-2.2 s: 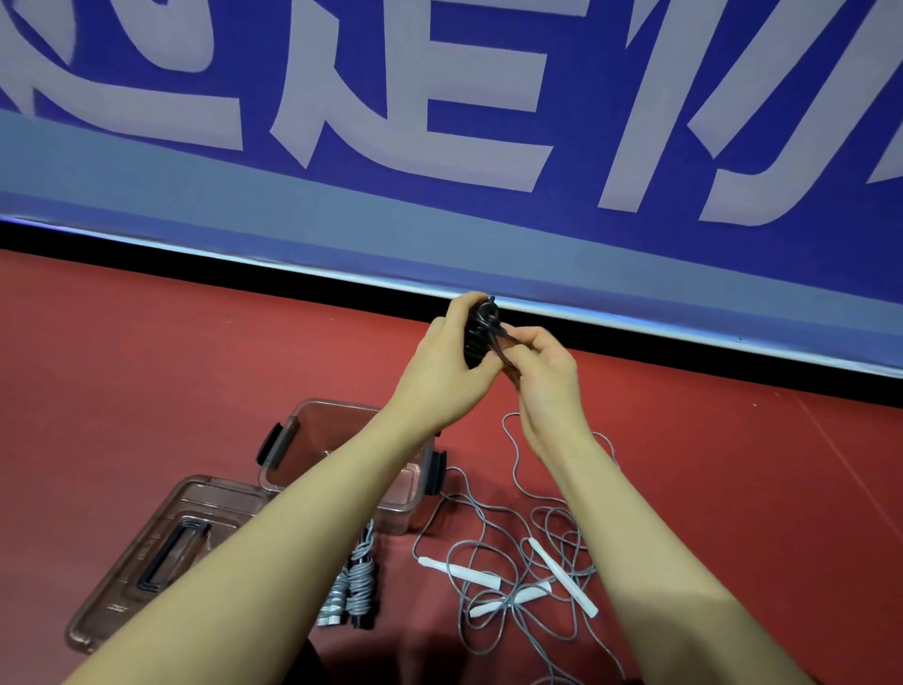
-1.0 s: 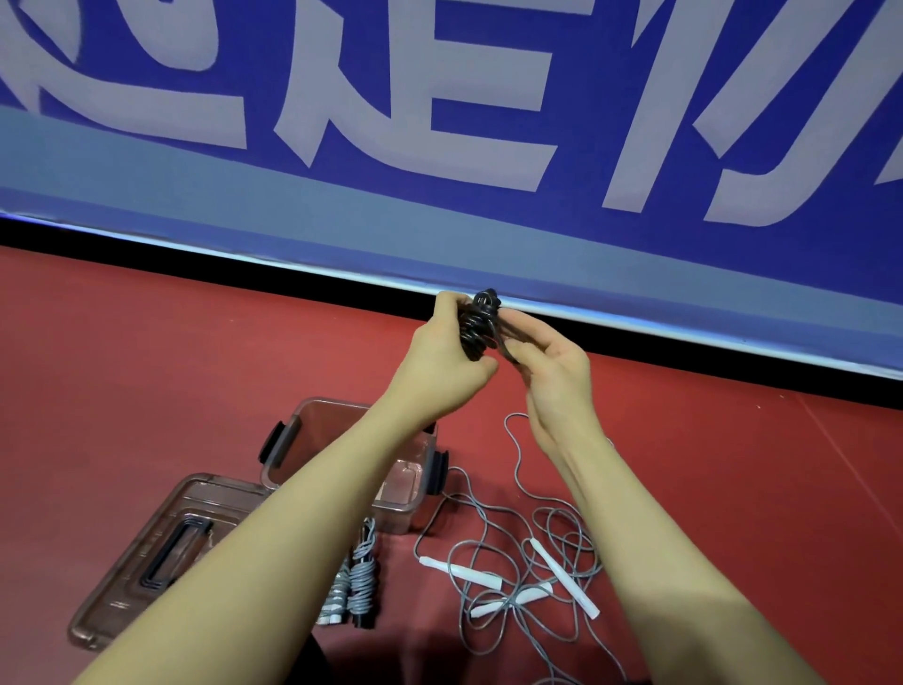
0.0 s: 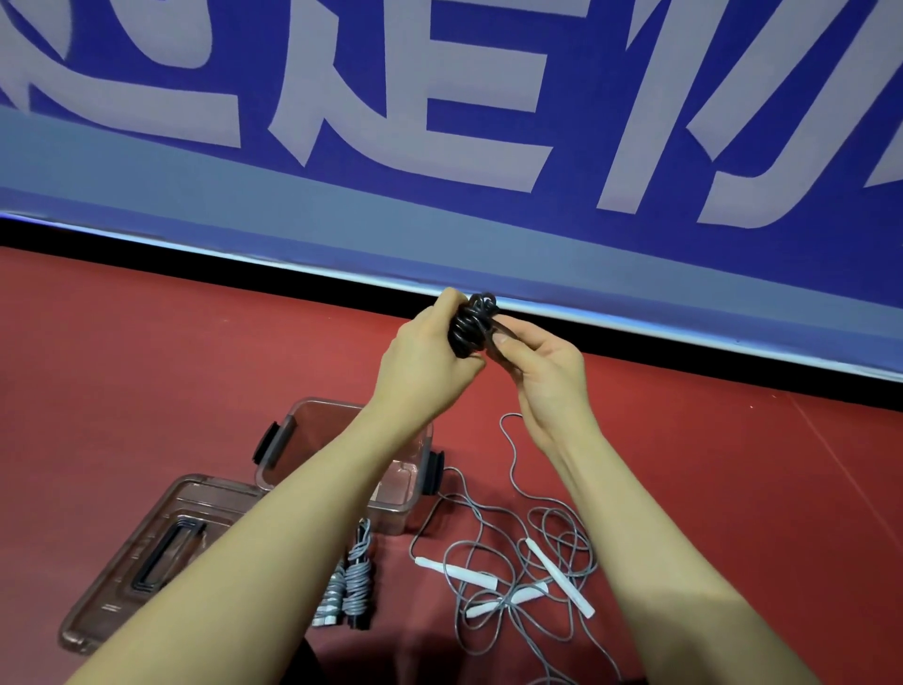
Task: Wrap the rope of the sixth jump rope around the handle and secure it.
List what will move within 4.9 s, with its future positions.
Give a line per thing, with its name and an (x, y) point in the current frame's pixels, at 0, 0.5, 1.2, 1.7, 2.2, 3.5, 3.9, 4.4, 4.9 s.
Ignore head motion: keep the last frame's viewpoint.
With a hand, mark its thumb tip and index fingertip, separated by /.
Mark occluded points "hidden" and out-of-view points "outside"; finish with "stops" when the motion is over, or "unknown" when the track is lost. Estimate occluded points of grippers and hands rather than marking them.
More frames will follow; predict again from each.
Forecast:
black jump rope: (471, 326) (468, 336) (496, 333) (481, 330) (480, 336) (461, 352) (470, 354) (472, 342) (487, 347)
left hand: (477, 355)/(471, 317) (453, 350)/(460, 316) (489, 311)/(496, 330) (480, 327)/(478, 326) (473, 339)/(476, 325) (482, 346)/(473, 356) (505, 354)/(487, 356) (491, 339)/(480, 340) (488, 326)/(490, 339)
right hand: (493, 342)/(487, 318) (510, 323)/(498, 320) (522, 313)/(521, 315) (521, 323)/(506, 305) (504, 334)/(505, 328) (487, 348)/(486, 344) (491, 348)/(495, 341) (500, 330)/(486, 323) (495, 326)/(494, 314)

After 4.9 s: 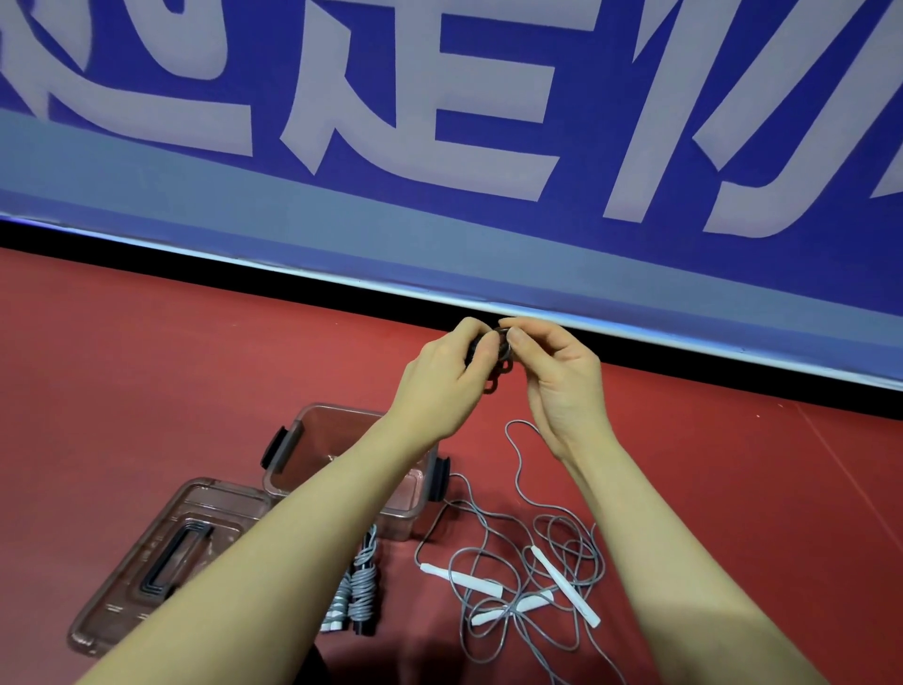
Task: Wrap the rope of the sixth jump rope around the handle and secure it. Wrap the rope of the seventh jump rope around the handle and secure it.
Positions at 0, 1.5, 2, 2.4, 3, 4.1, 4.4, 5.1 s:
black jump rope: (497, 356) (504, 373) (518, 373) (515, 377) (428, 434) (340, 554) stops
left hand: (498, 335)/(500, 348) (512, 373)/(487, 355) (510, 392)/(497, 362) (521, 398)/(501, 366) (450, 423)/(438, 395) (349, 555)/(329, 534) (373, 540)/(364, 540) (466, 551)/(461, 537)
right hand: (504, 335)/(504, 323) (528, 335)/(524, 334) (567, 321)/(558, 321) (551, 329)/(545, 335) (467, 428)/(449, 414) (374, 558)/(357, 543) (409, 550)/(393, 548) (487, 556)/(477, 542)

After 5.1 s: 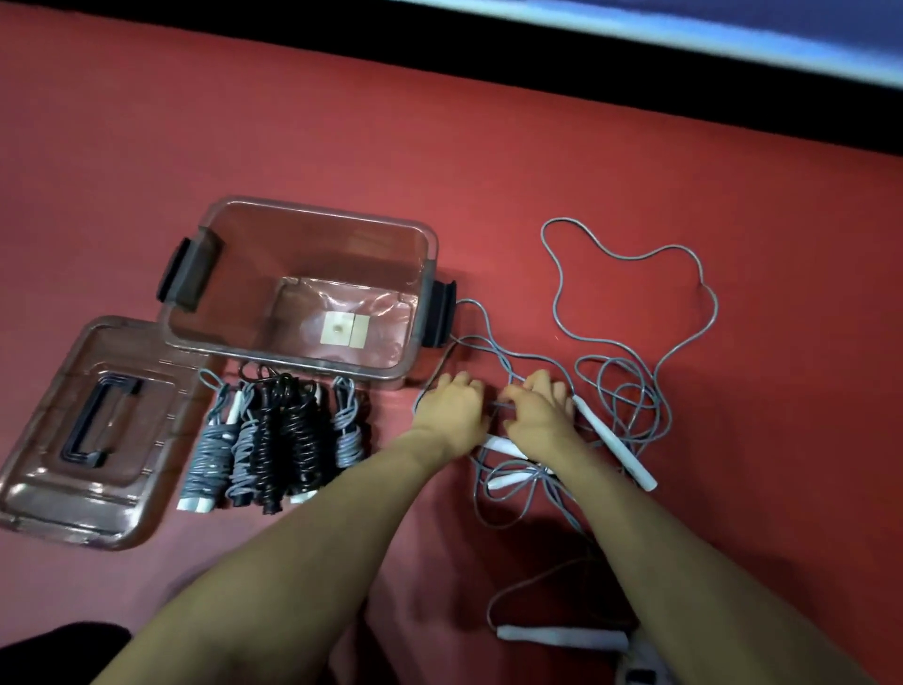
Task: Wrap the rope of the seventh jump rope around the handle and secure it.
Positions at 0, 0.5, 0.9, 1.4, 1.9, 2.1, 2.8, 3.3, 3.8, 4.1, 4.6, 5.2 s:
gray jump rope with white handles: (511, 431) (519, 408) (623, 383) hidden hidden hidden (733, 119) (620, 65) (787, 151) outside hidden outside
left hand: (482, 409)/(475, 389) (520, 344)/(489, 359) (716, 103)/(633, 169) unknown
right hand: (511, 412)/(497, 393) (534, 361)/(532, 347) (618, 329)/(594, 283) (748, 100)/(784, 119) unknown

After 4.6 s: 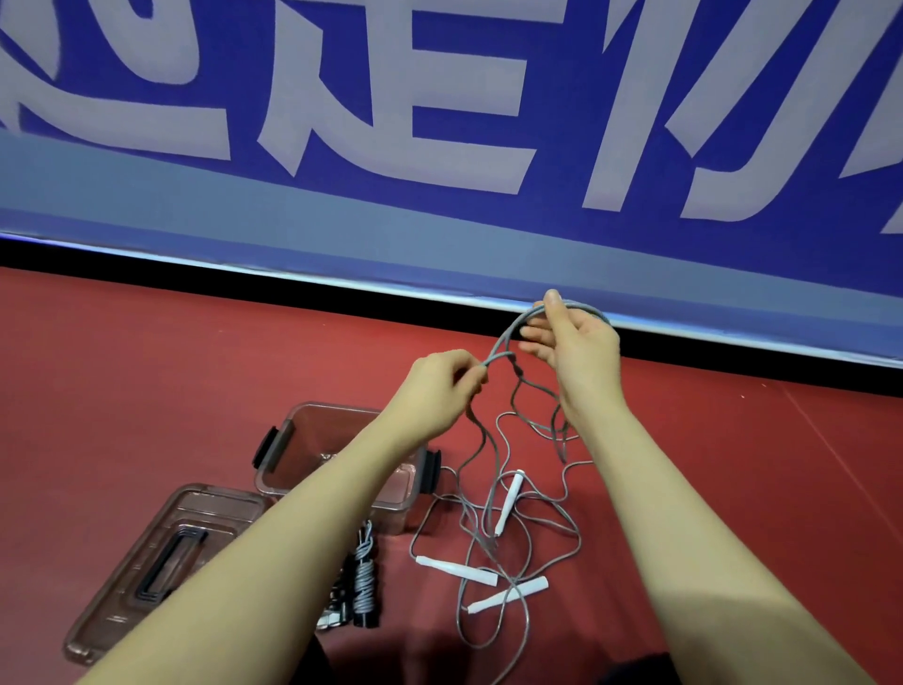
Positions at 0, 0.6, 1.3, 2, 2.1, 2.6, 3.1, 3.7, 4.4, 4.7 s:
gray jump rope with white handles: (508, 367) (471, 364) (468, 404) (475, 393) (473, 394) (459, 396) (469, 392) (455, 392) (480, 389) (466, 393)
left hand: (481, 363)/(484, 382) (447, 312)/(464, 328) (458, 340)/(455, 358) (457, 387)/(471, 373) (471, 389)/(479, 380) (464, 331)/(467, 346) (471, 395)/(474, 397) (462, 334)/(462, 345) (474, 399)/(483, 398) (476, 372)/(470, 389)
right hand: (546, 295)/(527, 317) (460, 375)/(465, 384) (468, 380)/(464, 377) (480, 326)/(473, 347) (489, 319)/(481, 339) (457, 405)/(447, 388) (491, 330)/(481, 344) (464, 414)/(446, 396) (495, 318)/(486, 332) (504, 315)/(492, 326)

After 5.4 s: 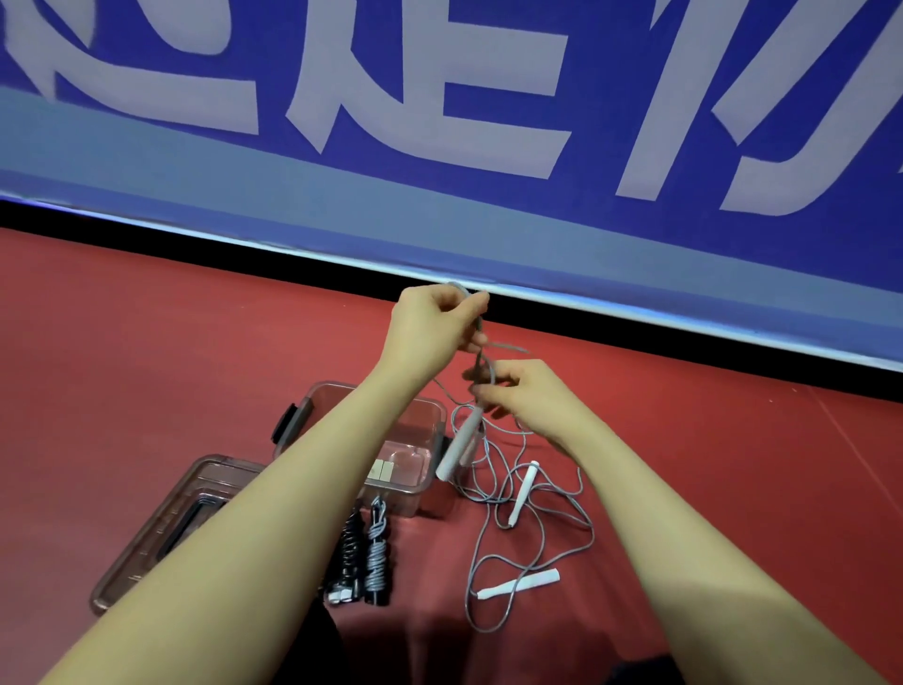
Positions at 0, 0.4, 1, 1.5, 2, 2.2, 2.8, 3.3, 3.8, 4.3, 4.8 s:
gray jump rope with white handles: (473, 410) (471, 388) (497, 336) (481, 326) (478, 325) (481, 326) (483, 320) (453, 296) (474, 332) (496, 342) (497, 376)
left hand: (480, 294)/(478, 322) (462, 368)/(483, 367) (486, 319)/(491, 324) (472, 350)/(466, 329) (455, 334)/(462, 322) (455, 336)/(466, 323) (490, 320)/(489, 340) (501, 277)/(469, 297) (477, 282)/(467, 297) (477, 286)/(412, 274) (458, 383)/(452, 368)
right hand: (474, 389)/(463, 379) (499, 347)/(489, 348) (509, 317)/(493, 308) (497, 315)/(473, 309) (511, 304)/(519, 331) (504, 315)/(487, 316) (507, 298)/(508, 333) (488, 315)/(474, 362) (517, 297)/(502, 351) (564, 306)/(551, 346) (521, 321)/(536, 378)

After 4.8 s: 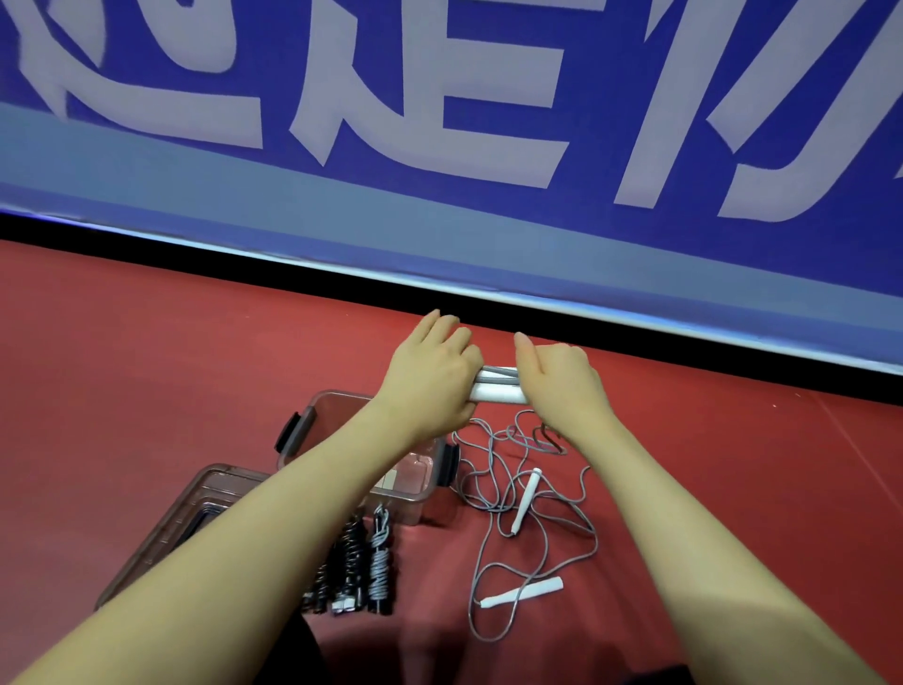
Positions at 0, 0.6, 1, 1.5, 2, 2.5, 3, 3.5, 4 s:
gray jump rope with white handles: (497, 384) (471, 378) (478, 340) (462, 349) (506, 398) (465, 329) (471, 379) (497, 399) (454, 341)
left hand: (458, 391)/(453, 376) (434, 369)/(423, 361) (455, 342)/(431, 338) (431, 352)/(414, 348) (463, 382)/(464, 375) (426, 335)/(421, 334) (431, 373)/(431, 367) (450, 378)/(450, 375) (413, 346)/(405, 346)
right hand: (519, 330)/(535, 386) (528, 368)/(507, 369) (511, 351)/(501, 368) (521, 342)/(498, 337) (504, 353)/(522, 363) (466, 396)/(479, 404) (497, 353)/(480, 346) (489, 372)/(501, 376) (466, 391)/(488, 405)

